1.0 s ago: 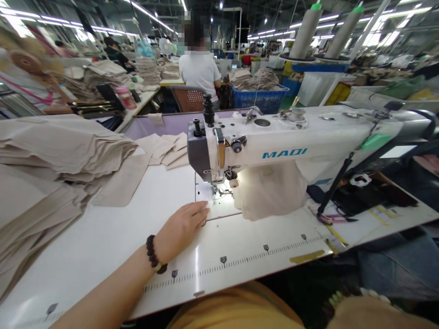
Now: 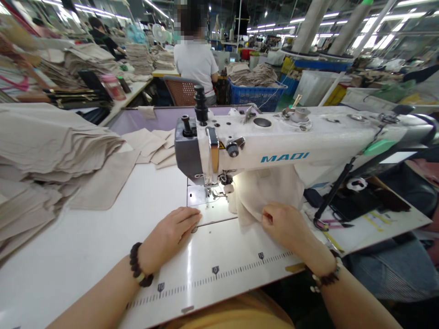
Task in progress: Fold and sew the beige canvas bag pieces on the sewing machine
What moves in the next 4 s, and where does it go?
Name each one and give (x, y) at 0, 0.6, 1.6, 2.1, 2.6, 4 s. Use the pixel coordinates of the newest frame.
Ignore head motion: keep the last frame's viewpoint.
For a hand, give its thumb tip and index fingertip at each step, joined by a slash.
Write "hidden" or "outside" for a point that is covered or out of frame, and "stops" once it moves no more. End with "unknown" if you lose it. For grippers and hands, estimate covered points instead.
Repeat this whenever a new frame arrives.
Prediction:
beige canvas piece: (268, 196) (268, 221) (179, 245) (187, 243) (185, 244) (183, 243)
left hand: (194, 224)/(204, 218) (215, 240)/(231, 223) (138, 269)/(155, 255) (149, 247)/(157, 249) (142, 259)/(155, 245) (145, 255)/(154, 247)
right hand: (269, 215)/(266, 223) (293, 271)/(291, 284) (236, 260)/(224, 227) (225, 247)/(215, 239) (224, 242)/(219, 229) (222, 236)/(219, 230)

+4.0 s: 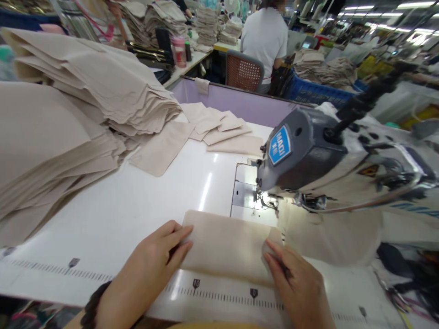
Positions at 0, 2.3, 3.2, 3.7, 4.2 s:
right hand: (271, 256)/(265, 245) (278, 245)/(268, 235) (275, 246)/(274, 232) (250, 253)/(242, 239) (236, 261)/(235, 233)

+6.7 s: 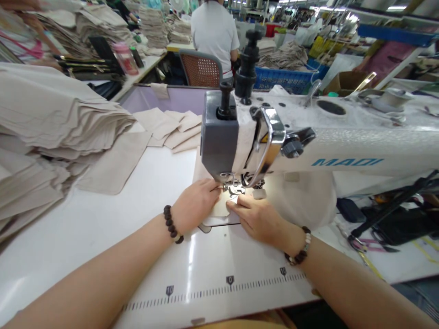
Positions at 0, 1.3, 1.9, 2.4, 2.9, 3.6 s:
left hand: (222, 198)/(221, 198) (227, 208)/(225, 213) (228, 215)/(226, 219) (225, 214)/(226, 219) (222, 199)/(222, 204) (221, 196)/(221, 199)
right hand: (241, 212)/(229, 209) (229, 232)/(226, 215) (232, 237)/(230, 224) (230, 228)/(229, 213) (229, 216)/(227, 200) (230, 216)/(228, 202)

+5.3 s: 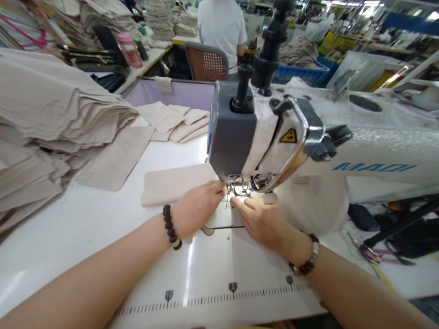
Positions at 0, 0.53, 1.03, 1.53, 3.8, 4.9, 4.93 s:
beige canvas piece: (184, 183) (184, 183) (168, 178) (212, 198) (208, 175) (182, 215) (182, 215)
left hand: (223, 199)/(229, 199) (217, 196)/(225, 190) (142, 167)/(154, 131) (223, 216)/(227, 207) (223, 198)/(223, 203) (226, 228)/(219, 234) (227, 229)/(218, 234)
right hand: (243, 212)/(231, 200) (244, 211)/(233, 201) (244, 212)/(233, 204) (245, 216)/(236, 212) (245, 211)/(231, 200) (245, 220)/(237, 218) (245, 221)/(237, 221)

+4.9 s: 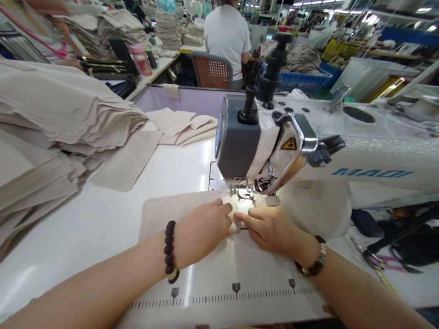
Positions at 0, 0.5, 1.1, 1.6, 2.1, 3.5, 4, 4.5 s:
beige canvas piece: (189, 215) (190, 208) (190, 183) (186, 179) (190, 143) stops
beige canvas piece: (317, 207) (317, 207) (317, 207) (317, 207) (317, 207) (311, 204) (314, 207) (309, 271)
folded beige canvas pouch: (128, 160) (128, 160) (128, 160) (128, 160) (128, 160) (137, 143) (165, 139) (165, 139)
left hand: (231, 230)/(222, 235) (225, 221)/(224, 227) (226, 200)/(234, 200) (225, 198)/(232, 192) (206, 186)/(215, 173) (167, 161)/(170, 155) (195, 183)/(197, 177) (258, 287)/(272, 299)
right hand: (248, 223)/(240, 222) (246, 225)/(240, 227) (247, 213)/(235, 200) (247, 213)/(235, 200) (247, 214)/(233, 202) (308, 232)/(305, 239) (322, 239)/(319, 247) outside

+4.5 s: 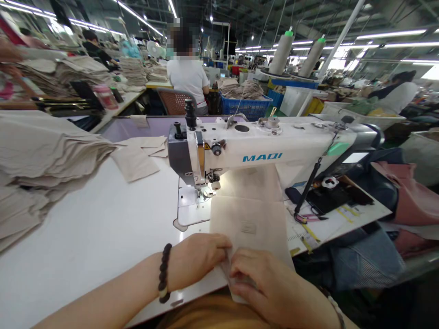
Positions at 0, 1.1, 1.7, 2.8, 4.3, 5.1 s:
beige canvas piece: (248, 230) (179, 240) (178, 240) (179, 242) (175, 240) (179, 241)
left hand: (218, 256)/(230, 263) (144, 241)/(144, 248) (138, 246)/(146, 239) (137, 242)/(146, 236) (142, 244)/(144, 236) (144, 243)/(146, 235)
right hand: (237, 290)/(233, 288) (215, 234)/(207, 226) (211, 230)/(206, 221) (210, 228)/(207, 220) (212, 225)/(205, 220) (219, 229)/(217, 218)

